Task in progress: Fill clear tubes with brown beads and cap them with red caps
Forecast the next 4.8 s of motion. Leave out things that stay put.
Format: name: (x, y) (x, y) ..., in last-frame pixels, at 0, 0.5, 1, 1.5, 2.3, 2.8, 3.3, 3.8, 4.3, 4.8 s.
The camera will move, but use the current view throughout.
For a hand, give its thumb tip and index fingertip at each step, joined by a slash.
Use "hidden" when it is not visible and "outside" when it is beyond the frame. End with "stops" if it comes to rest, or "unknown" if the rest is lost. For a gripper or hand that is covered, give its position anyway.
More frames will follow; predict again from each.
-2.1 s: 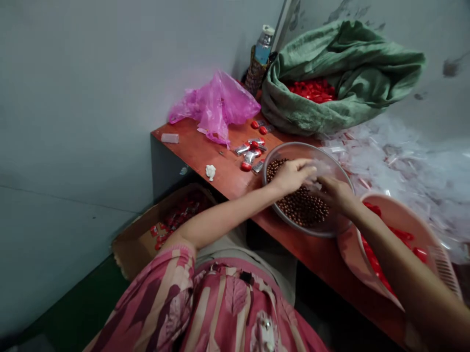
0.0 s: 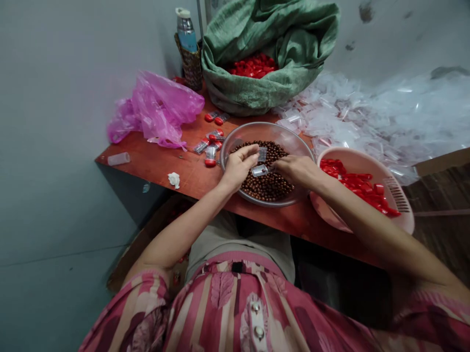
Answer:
clear plastic tube: (272, 168) (262, 172) (278, 163) (284, 162) (275, 161) (278, 161) (276, 169) (286, 175) (280, 170) (272, 171)
red plastic cap: hidden hidden hidden hidden hidden hidden hidden hidden (287, 167) (278, 170)
left hand: (261, 158)/(262, 148) (256, 155)/(258, 146) (278, 166)/(278, 160) (282, 168)/(281, 159) (278, 166)/(277, 157) (279, 167)/(277, 159) (283, 170)/(278, 164) (287, 174)/(285, 169) (281, 177)/(288, 173) (277, 177)/(284, 175)
right hand: (275, 171)/(270, 172) (267, 175)/(265, 169) (289, 166)/(288, 153) (319, 165)/(315, 162) (286, 163)/(280, 161) (328, 146)/(316, 144) (344, 193)/(349, 196) unknown

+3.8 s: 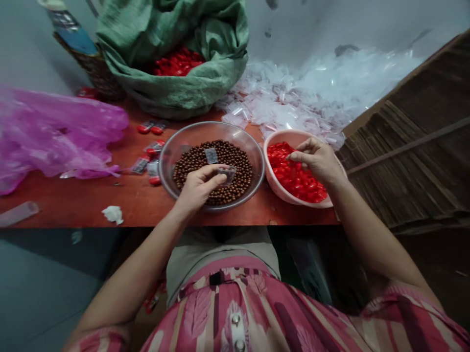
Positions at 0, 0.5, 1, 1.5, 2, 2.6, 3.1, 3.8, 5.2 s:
clear plastic tube: (228, 176) (233, 171) (229, 174) (226, 167) (231, 170) (221, 166) (173, 160) (118, 153) (118, 153)
clear plastic tube: (211, 155) (211, 155) (211, 155) (211, 155) (211, 155) (211, 155) (210, 155) (204, 154) (221, 164)
red plastic cap: hidden (236, 167) (233, 172) (227, 160) (237, 167) (225, 162) (178, 155) (125, 147) (125, 147)
left hand: (228, 176)/(230, 168) (226, 179)/(233, 172) (222, 180)/(230, 175) (214, 171)/(219, 159) (222, 177)/(226, 168) (209, 170)/(215, 161) (132, 141)/(124, 132) (180, 166)/(183, 155) (223, 171)/(223, 162)

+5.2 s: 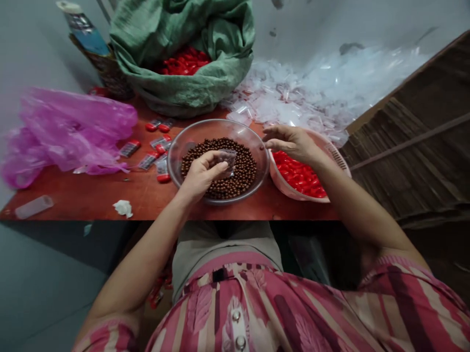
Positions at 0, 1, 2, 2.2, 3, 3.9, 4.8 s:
clear plastic tube: (228, 158) (231, 166) (234, 165) (232, 167) (236, 166) (229, 163) (226, 161)
red plastic cap: hidden (295, 151) (246, 157) (244, 160) (253, 152) (234, 154) (233, 153)
left hand: (230, 164)/(229, 156) (232, 167)/(235, 161) (230, 171)/(235, 164) (229, 170)/(235, 163) (229, 170)/(235, 163) (222, 165)/(227, 153) (219, 163)/(224, 152)
right hand: (265, 145)/(262, 141) (294, 154)/(292, 150) (240, 165)/(230, 154) (236, 168)/(230, 157) (241, 164)/(238, 151) (243, 169)/(239, 147) (219, 149)/(216, 159)

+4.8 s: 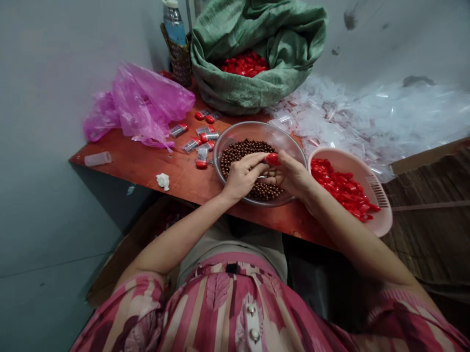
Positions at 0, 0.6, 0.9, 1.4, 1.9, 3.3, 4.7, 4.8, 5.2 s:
clear plastic tube: (266, 164) (187, 145) stops
clear plastic tube: hidden (255, 170) (263, 161) (261, 163) (250, 169) (272, 168) (268, 161) (269, 162) (271, 171)
red plastic cap: (272, 158) (187, 138) stops
red plastic cap: hidden hidden hidden hidden hidden (343, 177) (279, 167) (283, 163) (279, 167)
left hand: (267, 165)/(273, 156) (238, 150)/(241, 139) (260, 165)/(264, 155) (255, 160)/(260, 157) (240, 155)/(251, 145) (276, 169)/(269, 164) (271, 164)/(273, 160) (271, 165)/(273, 161) (272, 175)/(278, 169)
right hand: (276, 153)/(264, 160) (257, 176)/(250, 165) (264, 153)/(267, 157) (265, 169)/(258, 155) (250, 177)/(241, 168) (340, 177)/(339, 177) (276, 174)/(279, 163) (282, 172)/(288, 161) (274, 178)/(281, 165)

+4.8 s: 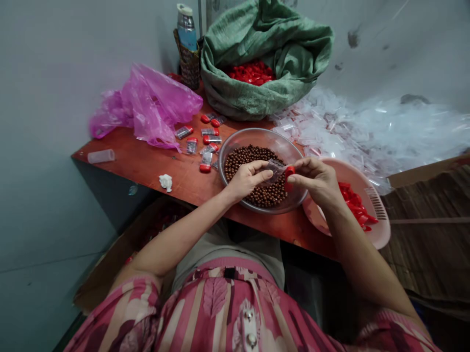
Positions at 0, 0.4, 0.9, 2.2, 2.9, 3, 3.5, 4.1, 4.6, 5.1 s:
clear plastic tube: (275, 169) (275, 178) (268, 176) (271, 174) (273, 175) (272, 176) (267, 177) (265, 165) (269, 173) (254, 175)
red plastic cap: (289, 171) (284, 175) (276, 175) (278, 172) (281, 171) (280, 173) (275, 176) (271, 158) (279, 172) (265, 171)
left hand: (278, 173)/(279, 168) (277, 183)/(283, 176) (270, 179)/(276, 174) (273, 177)/(278, 173) (272, 176)/(277, 170) (272, 177)/(277, 171) (271, 179)/(279, 174) (270, 164)/(269, 158) (273, 176)/(279, 170) (272, 173)/(275, 168)
right hand: (288, 180)/(294, 169) (281, 186)/(287, 173) (273, 179)/(274, 174) (282, 176)/(278, 169) (284, 175)/(281, 166) (283, 177)/(279, 169) (282, 180)/(274, 168) (300, 170)/(300, 151) (290, 166)/(276, 170) (280, 163)/(271, 168)

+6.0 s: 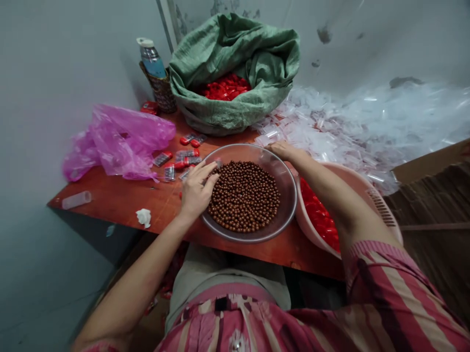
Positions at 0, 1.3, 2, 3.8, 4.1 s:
clear plastic tube: hidden (248, 184) (236, 195) (247, 197) (246, 197)
left hand: (217, 174)/(219, 164) (223, 187)/(229, 178) (220, 187)/(225, 173) (254, 196)/(249, 188) (252, 198)/(249, 188)
right hand: (265, 153)/(267, 156) (245, 188)/(240, 178) (237, 209)/(227, 188) unknown

